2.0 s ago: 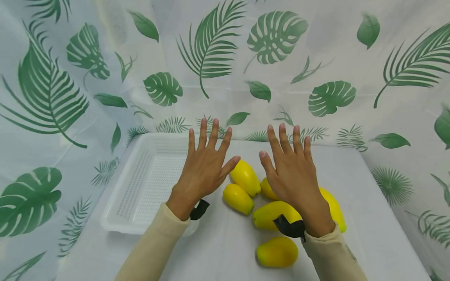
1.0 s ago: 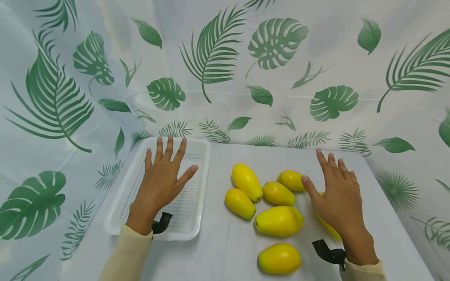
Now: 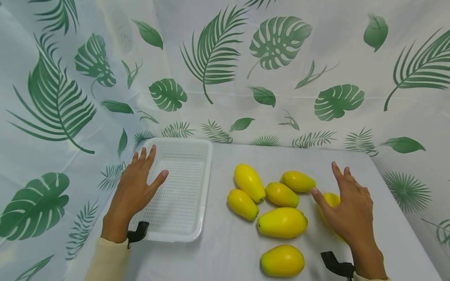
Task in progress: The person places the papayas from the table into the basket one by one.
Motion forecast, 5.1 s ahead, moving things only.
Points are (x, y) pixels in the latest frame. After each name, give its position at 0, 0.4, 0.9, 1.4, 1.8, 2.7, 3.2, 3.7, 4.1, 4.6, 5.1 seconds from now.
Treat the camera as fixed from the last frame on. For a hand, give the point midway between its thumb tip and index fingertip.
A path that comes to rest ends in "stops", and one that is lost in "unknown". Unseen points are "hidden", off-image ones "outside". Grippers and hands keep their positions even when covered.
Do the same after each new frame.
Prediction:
white plastic basket: (165, 188) (165, 188) (165, 188) (165, 188) (165, 188) (167, 188) (171, 190) (175, 194) (178, 198) stops
large yellow papaya: (335, 217) (335, 217) (335, 217) (335, 217) (335, 217) (329, 212) (329, 208) (325, 202) (318, 197) (307, 189) (296, 185)
left hand: (169, 160) (157, 166) (146, 174) (141, 185) (141, 188) (144, 191) (148, 192) (152, 195) (154, 197) (156, 199) (156, 190)
right hand: (330, 176) (333, 181) (333, 186) (337, 193) (336, 199) (334, 201) (334, 196) (330, 191) (322, 187) (311, 181) (302, 178)

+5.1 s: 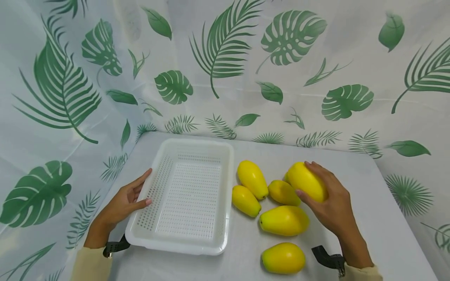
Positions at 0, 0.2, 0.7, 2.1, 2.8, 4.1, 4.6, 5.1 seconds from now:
large yellow papaya: (308, 183) (304, 181) (294, 176) (247, 165) (227, 166) (212, 164) (208, 163) (206, 162)
right hand: (309, 177) (305, 175) (293, 171) (247, 165) (227, 167) (212, 164) (208, 163) (206, 162)

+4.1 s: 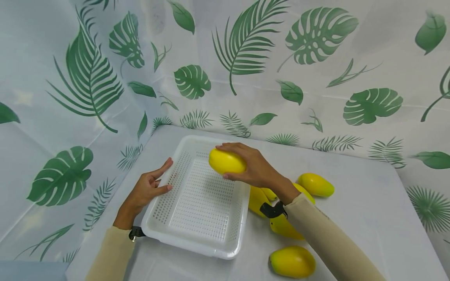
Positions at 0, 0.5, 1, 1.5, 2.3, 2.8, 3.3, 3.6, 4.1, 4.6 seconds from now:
large yellow papaya: (229, 162) (224, 160) (222, 159) (221, 158) (180, 205) stops
right hand: (227, 162) (224, 160) (221, 159) (221, 157) (241, 148) (255, 144) (261, 148) (264, 153) (263, 159) (263, 164)

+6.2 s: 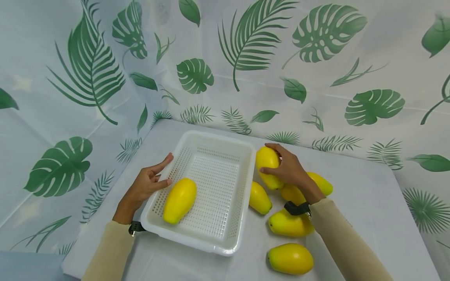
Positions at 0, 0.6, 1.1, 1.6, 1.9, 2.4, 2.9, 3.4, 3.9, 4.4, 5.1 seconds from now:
large yellow papaya: (269, 168) (271, 157) (266, 151) (257, 147) (254, 146) (252, 147) (247, 149) (243, 152) (227, 205) stops
right hand: (270, 156) (272, 145) (266, 140) (256, 136) (251, 136) (245, 137) (238, 139) (234, 142) (240, 138) (251, 140) (256, 148)

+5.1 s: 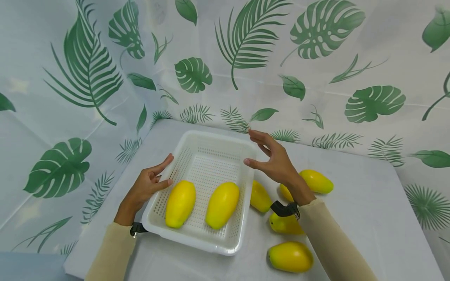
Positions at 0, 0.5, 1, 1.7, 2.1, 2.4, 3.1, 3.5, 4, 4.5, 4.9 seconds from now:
small yellow papaya: (259, 197) (259, 197) (259, 197) (259, 197) (259, 197) (259, 197) (259, 197) (258, 195) (262, 189) (269, 182) (269, 178)
right hand: (254, 146) (258, 154) (260, 160) (260, 171) (260, 178) (261, 181) (258, 189) (256, 193) (263, 187) (271, 178) (271, 175)

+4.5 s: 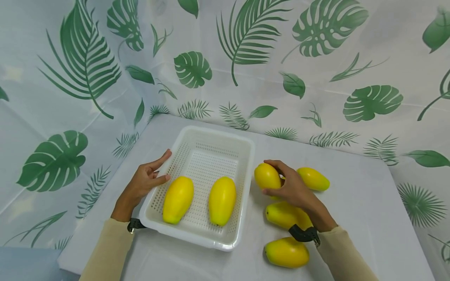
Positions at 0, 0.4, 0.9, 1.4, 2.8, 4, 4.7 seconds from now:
small yellow papaya: (268, 179) (269, 176) (263, 175) (252, 172) (235, 166) (224, 172) (224, 172)
right hand: (270, 175) (270, 172) (263, 172) (253, 169) (237, 164) (261, 168) (269, 176)

